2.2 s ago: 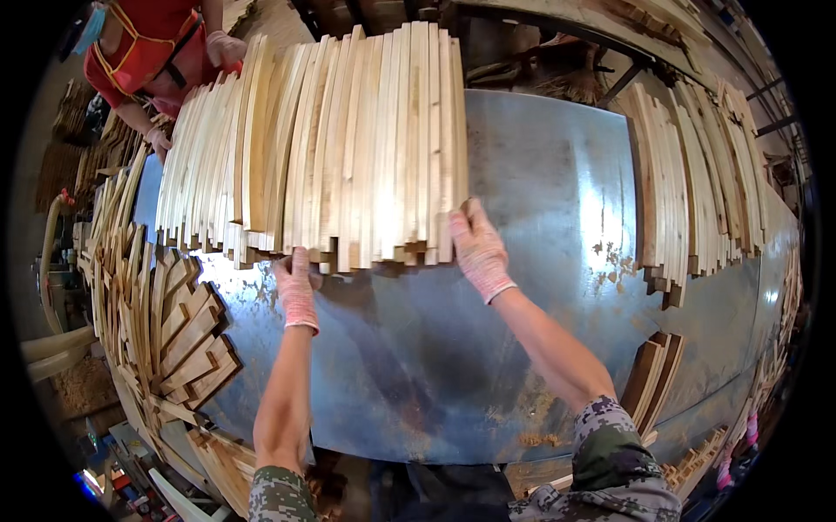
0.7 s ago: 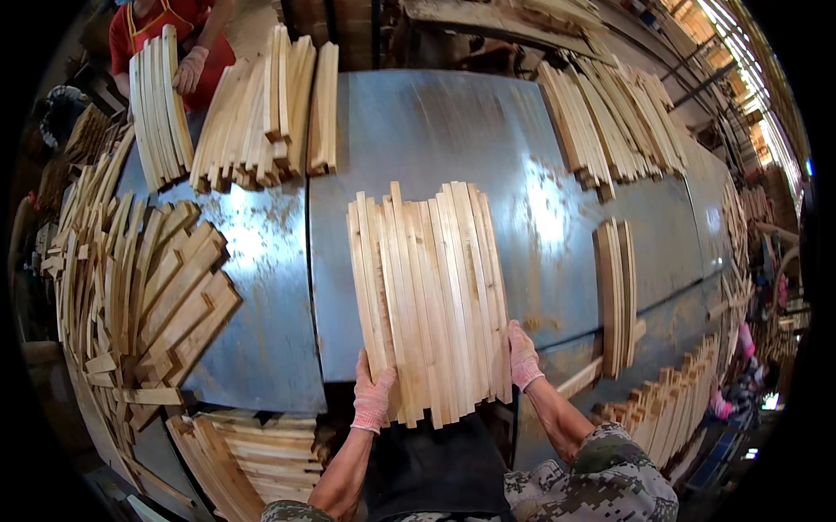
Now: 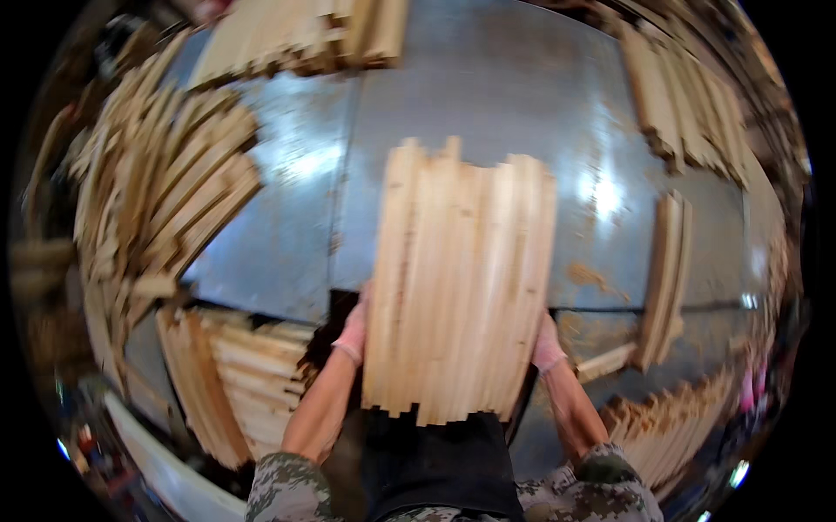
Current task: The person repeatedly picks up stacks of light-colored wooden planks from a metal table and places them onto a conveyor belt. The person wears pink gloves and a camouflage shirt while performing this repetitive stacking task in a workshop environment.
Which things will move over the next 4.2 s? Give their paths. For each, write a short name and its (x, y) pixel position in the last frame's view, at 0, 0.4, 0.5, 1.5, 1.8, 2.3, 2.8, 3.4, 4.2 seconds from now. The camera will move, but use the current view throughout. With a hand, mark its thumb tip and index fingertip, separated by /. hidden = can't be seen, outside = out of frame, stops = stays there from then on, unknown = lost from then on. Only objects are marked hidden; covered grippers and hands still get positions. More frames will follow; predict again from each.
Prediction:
stack of light wooden planks: (457, 287) (451, 296) (438, 291) (270, 521) outside (222, 520) (220, 516) outside outside
left hand: (372, 283)/(395, 289) (361, 327)/(393, 329) (345, 341)/(379, 337) outside outside outside outside outside outside
right hand: (535, 299)/(515, 299) (554, 291)/(528, 288) (549, 283)/(523, 280) (239, 510)/(248, 501) (223, 515)/(229, 508) (195, 513)/(202, 506) outside/(191, 509) outside outside

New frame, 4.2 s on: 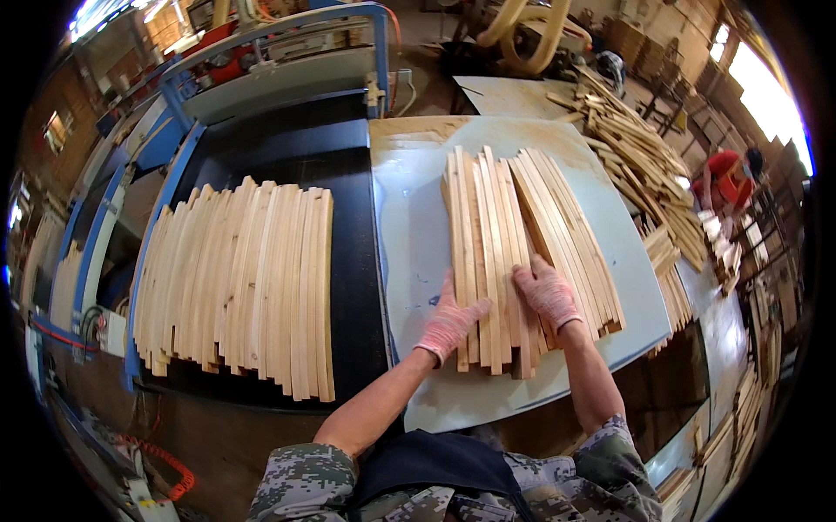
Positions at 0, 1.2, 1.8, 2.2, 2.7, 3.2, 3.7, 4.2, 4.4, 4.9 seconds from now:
stack of light wooden planks: (536, 254) (518, 255) (518, 255) (518, 255) (518, 255) (518, 255) (518, 255) (508, 262) stops
small bunch of wooden planks: (486, 258) (370, 262) (371, 257) (380, 272) (332, 134) stops
single wooden plank: hidden hidden hidden (373, 264) (375, 244) (427, 262) (441, 277) stops
left hand: (490, 302)/(453, 269) (371, 330)/(354, 294) (374, 336)/(362, 300) (201, 343)/(185, 321) (117, 340)/(97, 332) (115, 335)/(101, 324) (244, 367)/(245, 342) (363, 357)/(360, 329) (416, 346)/(404, 318) (462, 317)/(431, 286)
right hand: (514, 270)/(533, 265) (376, 269)/(395, 261) (453, 276)/(467, 251) (382, 340)/(398, 319) (403, 311)/(403, 274) (451, 352)/(473, 322) (471, 375)/(502, 345) (558, 287)/(590, 259) (582, 246)/(607, 225) (587, 226)/(582, 244)

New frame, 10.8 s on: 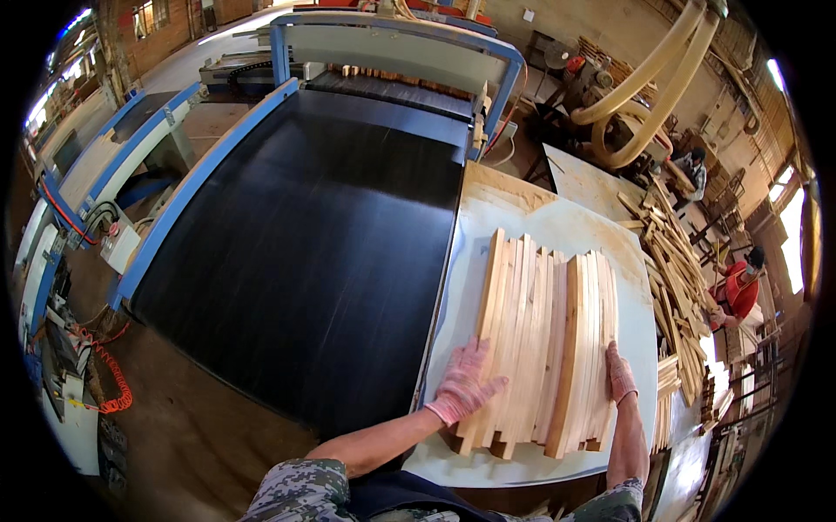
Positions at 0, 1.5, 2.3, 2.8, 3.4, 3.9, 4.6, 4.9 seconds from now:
stack of light wooden planks: (546, 346) (186, 228) (189, 231) (213, 248) (276, 369) hidden hidden hidden
left hand: (502, 380)/(481, 340) (201, 248)/(205, 236) (253, 275)/(250, 230) (278, 330)/(276, 283) (350, 468)/(373, 446) (411, 479)/(413, 471) (501, 494)/(493, 493) outside
right hand: (615, 343)/(600, 361) (229, 265)/(274, 256) (287, 263)/(310, 272) (316, 282)/(337, 290) (310, 453)/(308, 451) outside outside outside

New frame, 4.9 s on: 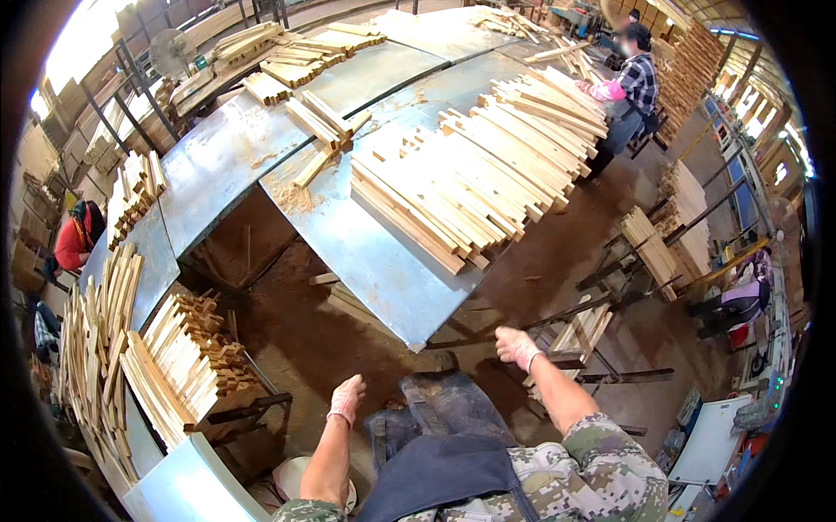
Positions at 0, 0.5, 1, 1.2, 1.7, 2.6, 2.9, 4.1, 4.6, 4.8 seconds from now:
wide layer of light wooden planks: (425, 198) (425, 198) (451, 196) (451, 196) (449, 191) (434, 203) (436, 207) (395, 256) (263, 470) outside
left hand: (358, 377)/(363, 381) (416, 277)/(402, 279) (438, 247)/(414, 246) (438, 251)/(415, 249) (450, 240)/(424, 242) (379, 219)/(380, 237) (387, 218)/(384, 238) (386, 307)/(362, 313) outside outside
right hand: (496, 330)/(503, 337) (534, 222)/(541, 235) (545, 209)/(544, 222) (546, 208)/(543, 217) (551, 200)/(547, 209) (506, 204)/(521, 208) (490, 180)/(490, 176) (481, 231)/(471, 225) (272, 419)/(276, 417) (259, 507)/(259, 504)

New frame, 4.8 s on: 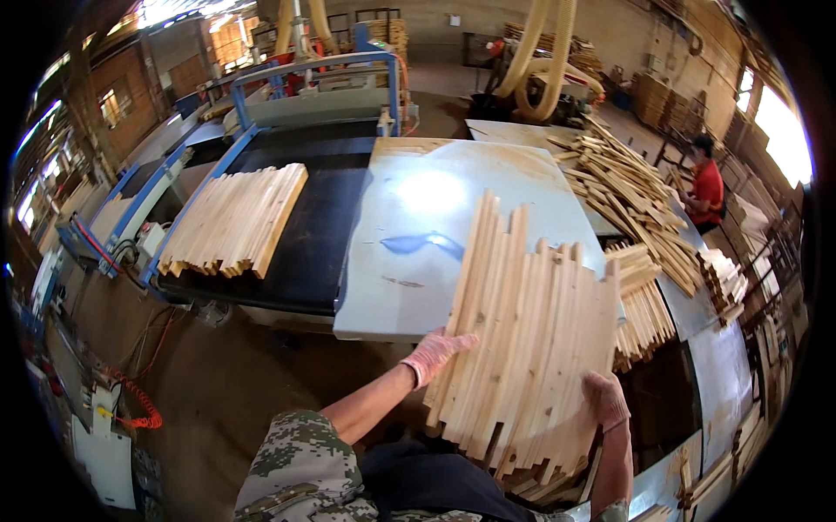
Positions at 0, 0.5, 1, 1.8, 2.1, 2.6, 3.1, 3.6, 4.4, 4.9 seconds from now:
wide layer of light wooden planks: (529, 342) (431, 281) (353, 246) (354, 243) (332, 240) (326, 242) (324, 234) stops
narrow bundle of wooden planks: hidden hidden hidden (374, 230) (381, 227) (401, 228) (412, 223) (407, 219) (401, 270) (397, 261)
left hand: (474, 336)/(465, 331) (384, 257)/(358, 262) (319, 246)/(294, 237) (348, 239)/(334, 220) (346, 239)/(333, 221) (309, 240)/(299, 218) (173, 247)/(152, 239) (160, 257)/(147, 246) (266, 434)/(266, 436) (293, 406)/(291, 409)
right hand: (593, 381)/(586, 375) (489, 274)/(489, 269) (383, 229)/(393, 228) (355, 221)/(378, 200) (369, 217)/(389, 197) (385, 216)/(409, 199) (403, 215)/(418, 199) (390, 235)/(411, 203) (380, 280)/(404, 250) (312, 314)/(318, 292)

